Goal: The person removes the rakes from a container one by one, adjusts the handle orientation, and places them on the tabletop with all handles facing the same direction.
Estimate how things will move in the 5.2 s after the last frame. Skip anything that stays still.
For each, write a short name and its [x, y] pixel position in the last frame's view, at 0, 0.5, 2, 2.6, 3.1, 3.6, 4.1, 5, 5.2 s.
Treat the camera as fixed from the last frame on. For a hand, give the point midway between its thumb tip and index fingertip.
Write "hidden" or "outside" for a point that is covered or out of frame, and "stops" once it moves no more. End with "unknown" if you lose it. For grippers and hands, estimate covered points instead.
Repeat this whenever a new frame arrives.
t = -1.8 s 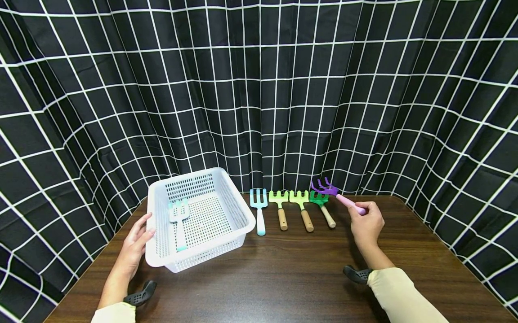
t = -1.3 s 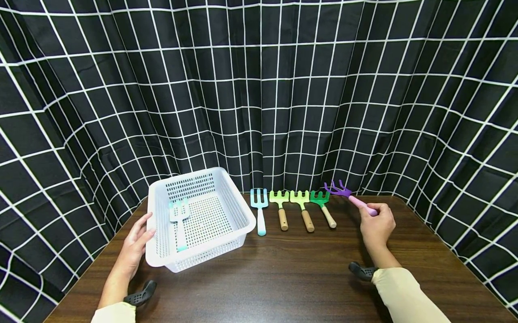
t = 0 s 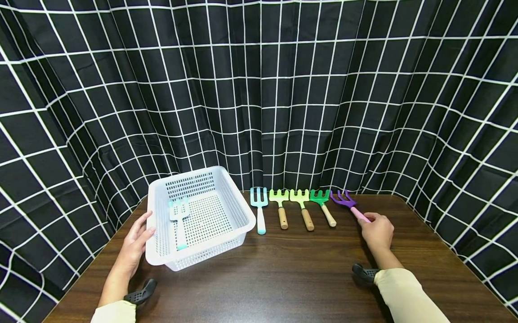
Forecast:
right hand: [369, 217] [366, 221] [354, 211] [331, 204] [313, 202] [294, 204] [276, 204] [246, 215] [240, 217]

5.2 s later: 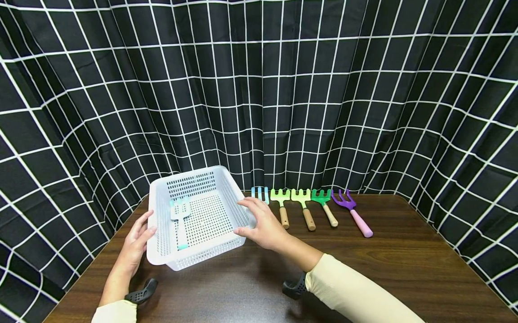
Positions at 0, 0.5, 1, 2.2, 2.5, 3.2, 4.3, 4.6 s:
light blue rake with bent tines: [181, 222] [181, 222] [181, 222] [181, 222] [181, 222] [181, 220] [183, 214] [187, 212]
right hand: [241, 217] [229, 215] [214, 210] [185, 219] [181, 227] [180, 245] [185, 220] [195, 212]

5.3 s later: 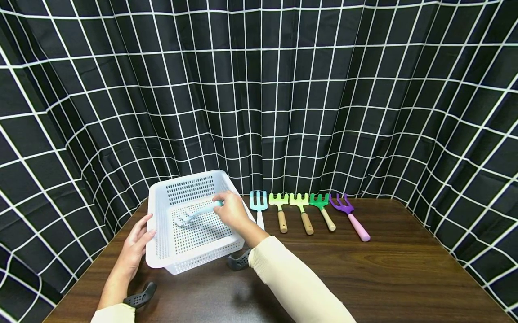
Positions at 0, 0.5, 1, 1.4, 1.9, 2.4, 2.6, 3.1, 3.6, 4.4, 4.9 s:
light blue rake with bent tines: [197, 214] [207, 214] [224, 203] [238, 193] [262, 187] [287, 190] [297, 190] [314, 193] [331, 191] [349, 195] [361, 200]
right hand: [219, 204] [228, 202] [247, 195] [266, 190] [291, 193] [315, 197] [325, 198] [343, 201] [359, 201] [379, 205] [390, 209]

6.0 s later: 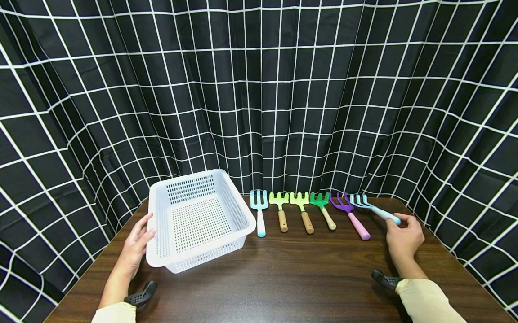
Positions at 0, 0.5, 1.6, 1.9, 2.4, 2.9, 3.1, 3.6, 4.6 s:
right hand: [401, 218] [402, 220] [395, 231] [395, 231] [395, 228] [380, 216] [370, 214] [348, 218] [337, 223]

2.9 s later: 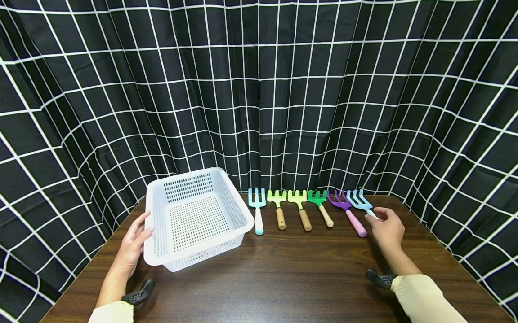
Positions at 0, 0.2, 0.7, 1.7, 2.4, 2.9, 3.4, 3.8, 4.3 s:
right hand: [377, 213] [368, 212] [346, 216] [335, 221] [337, 220] [338, 226] [317, 226] [314, 224] [313, 224]

